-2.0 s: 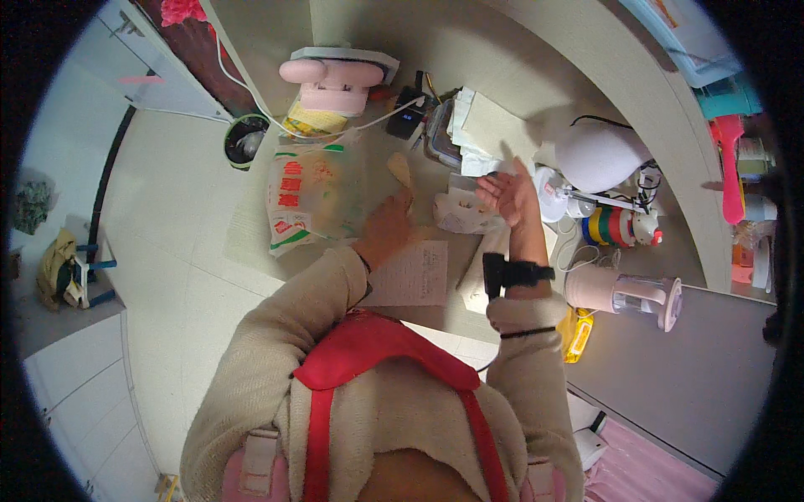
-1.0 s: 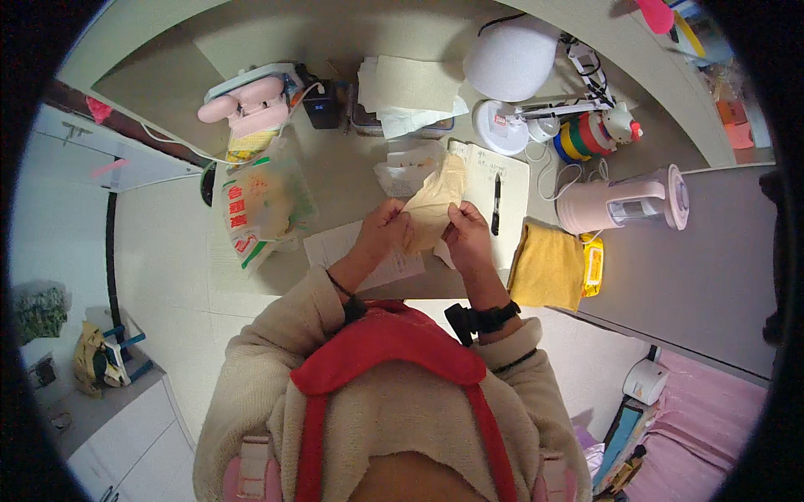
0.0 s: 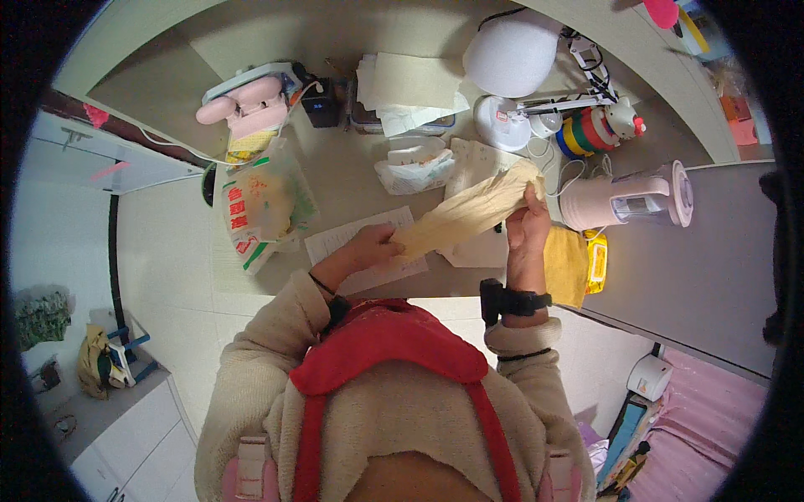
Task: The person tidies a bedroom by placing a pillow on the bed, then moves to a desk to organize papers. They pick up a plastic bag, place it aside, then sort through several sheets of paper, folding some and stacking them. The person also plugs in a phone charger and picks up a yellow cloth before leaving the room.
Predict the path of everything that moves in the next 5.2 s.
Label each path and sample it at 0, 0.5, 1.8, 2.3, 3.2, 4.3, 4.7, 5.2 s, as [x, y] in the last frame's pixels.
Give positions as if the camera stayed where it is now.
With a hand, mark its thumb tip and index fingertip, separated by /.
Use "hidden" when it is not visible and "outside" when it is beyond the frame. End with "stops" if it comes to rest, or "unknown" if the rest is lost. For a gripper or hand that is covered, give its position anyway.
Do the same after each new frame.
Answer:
beige stocking: [467, 211] [486, 207] [427, 232] [395, 212] [332, 171] stops
cream paper sheet: [416, 80] [416, 80] [416, 80] [416, 80] [456, 207] [495, 207] stops
stack of white tissues: [404, 115] [404, 115] [404, 115] [404, 115] [404, 115] [404, 115] [404, 115] [407, 88]
black pen: [496, 199] [496, 199] [496, 199] [496, 199] [496, 199] [528, 202] [501, 199] [497, 205]
left hand: [401, 248]/[401, 243] [371, 224]/[369, 223] [428, 230]/[427, 223] [384, 225]/[381, 212] [377, 217]/[375, 198] [481, 206]/[478, 195] [455, 187]/[456, 168] [417, 127]/[406, 88]
right hand: [530, 184]/[525, 174] [564, 197]/[559, 187] [437, 241]/[436, 236] [435, 201]/[432, 203] [500, 208]/[494, 205] [516, 218]/[521, 221] [494, 221]/[508, 225] [515, 259]/[521, 257]

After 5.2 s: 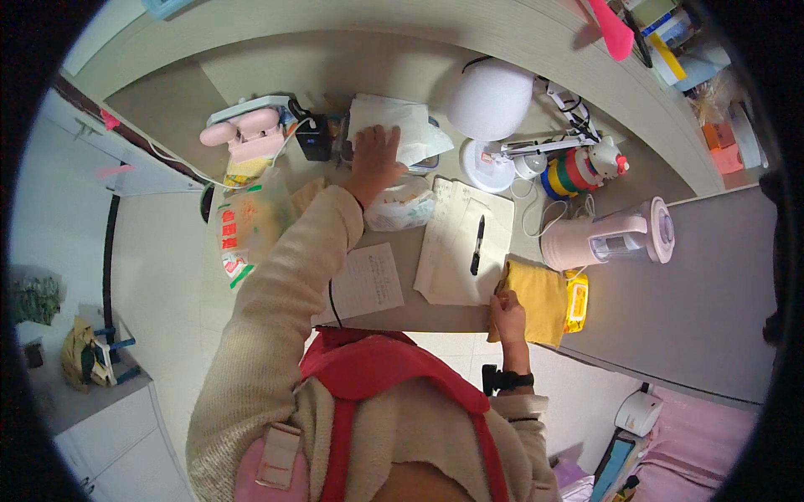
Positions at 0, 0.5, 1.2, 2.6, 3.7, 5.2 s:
left hand: [403, 166]/[395, 128] [404, 140]/[395, 131] [420, 170]/[414, 127] [399, 137]/[393, 122] [387, 144]/[391, 127] [382, 135]/[386, 126]
right hand: [493, 297]/[500, 296] [485, 319]/[489, 316] [478, 324]/[483, 321] [476, 323]/[479, 320] [452, 253]/[463, 228] [492, 283]/[504, 271]

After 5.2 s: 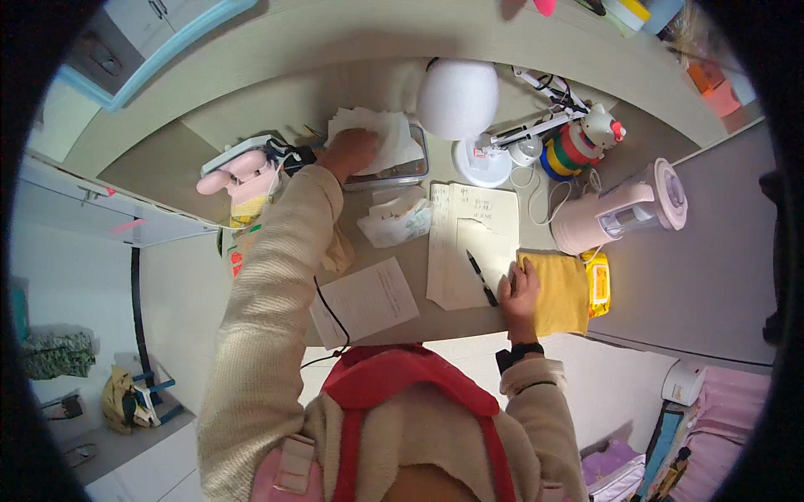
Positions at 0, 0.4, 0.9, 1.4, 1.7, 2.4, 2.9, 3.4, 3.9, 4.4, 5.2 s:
beige stocking: [338, 251] [338, 251] [338, 251] [338, 251] [338, 251] [338, 251] [338, 251] [338, 251] [338, 251] [338, 251] [328, 231]
stack of white tissues: [377, 138] [377, 139] [375, 143] [344, 114] [285, 106] [373, 133] stops
left hand: [370, 151]/[373, 142] [364, 134]/[364, 125] [383, 179]/[379, 148] [325, 137]/[325, 133] [306, 120]/[303, 114] [374, 152]/[378, 135] [369, 143]/[372, 132] [384, 150]/[383, 134] [386, 151]/[382, 129] [347, 212]/[340, 192] [330, 252]/[332, 241]

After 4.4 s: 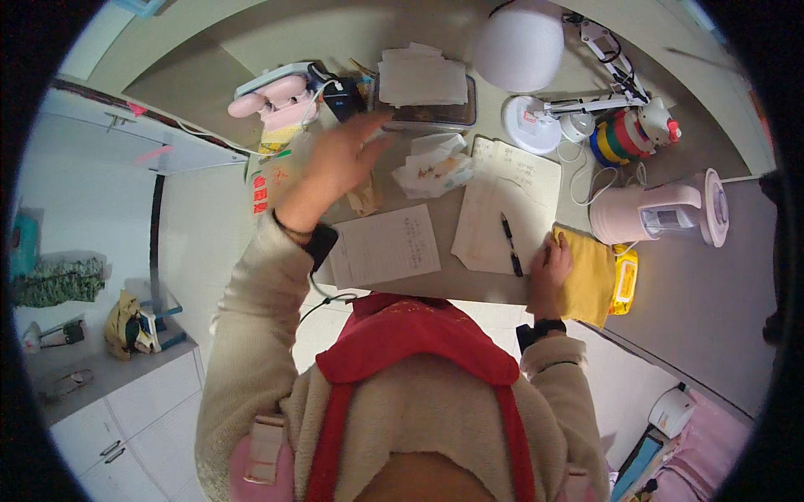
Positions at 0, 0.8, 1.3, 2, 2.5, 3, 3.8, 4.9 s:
beige stocking: [364, 195] [361, 167] [405, 276] [376, 168] [368, 170] stops
lined writing paper: [383, 246] [383, 246] [383, 246] [383, 246] [383, 246] [383, 246] [377, 246] [359, 281]
left hand: [384, 146]/[380, 125] [359, 188]/[363, 178] [377, 275]/[382, 263] [277, 287]/[281, 285] [277, 247]/[291, 245] [262, 212]/[277, 204] [344, 263]/[352, 262] [335, 264]/[337, 254]
right hand: [546, 249]/[552, 237] [552, 251]/[563, 235] [420, 287]/[420, 272] [399, 201]/[411, 193] [418, 268]/[424, 262] [426, 283]/[428, 280] [447, 248]/[456, 239] [423, 261]/[421, 251]

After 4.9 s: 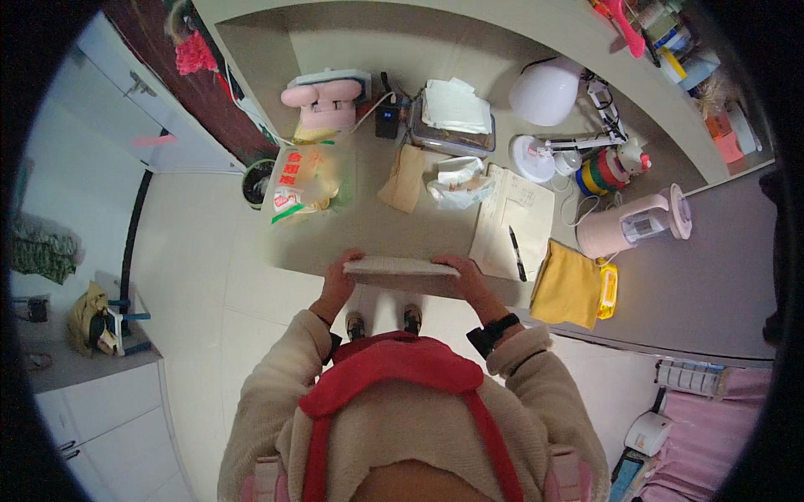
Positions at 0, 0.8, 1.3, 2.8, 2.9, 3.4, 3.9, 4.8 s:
beige stocking: [404, 178] [404, 178] [404, 178] [404, 178] [404, 178] [408, 171] [403, 154] [459, 83]
lined writing paper: [402, 267] [477, 201] [478, 102] [520, 100] stops
stained white wipes: [460, 183] [460, 183] [460, 183] [466, 161] [465, 122] [462, 110] stops
left hand: [356, 263]/[361, 254] [438, 222]/[436, 217] [448, 118]/[446, 119] [438, 187]/[446, 175] [434, 153]/[447, 137] [408, 175]/[406, 157] [395, 167]/[395, 157] [423, 213]/[434, 197]
right hand: [439, 267]/[437, 259] [487, 235]/[481, 227] [529, 279]/[526, 275] [509, 295]/[506, 290] [507, 294]/[505, 289] [505, 294]/[503, 289] [506, 293]/[504, 288] [520, 274]/[523, 268]

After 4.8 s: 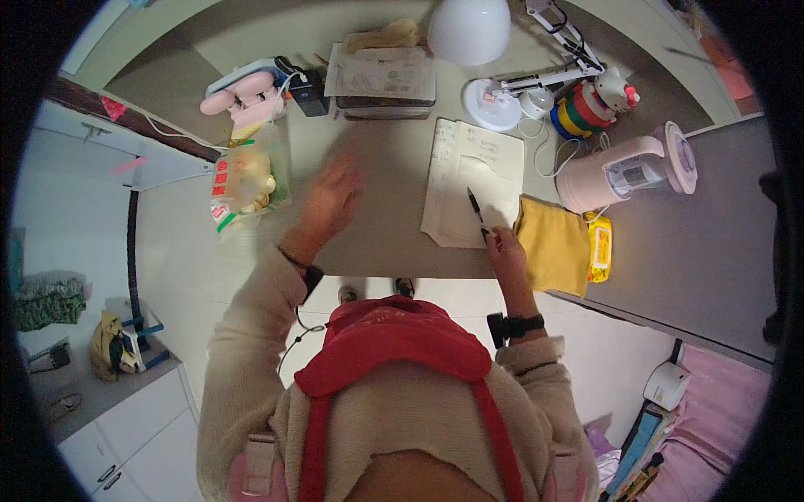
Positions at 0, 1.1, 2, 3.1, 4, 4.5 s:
black pen: [479, 216] [460, 181] [496, 178] [457, 180] stops
cream notebook: [474, 183] [474, 183] [474, 183] [449, 191] [430, 181] [430, 181]
left hand: [355, 194]/[364, 173] [324, 223]/[318, 206] [323, 223]/[318, 207] [322, 224]/[316, 207] stops
right hand: [491, 239]/[495, 232] [463, 181]/[469, 172] [502, 176]/[505, 177] [473, 189]/[493, 173] [439, 231]/[440, 227] [539, 153]/[540, 157]

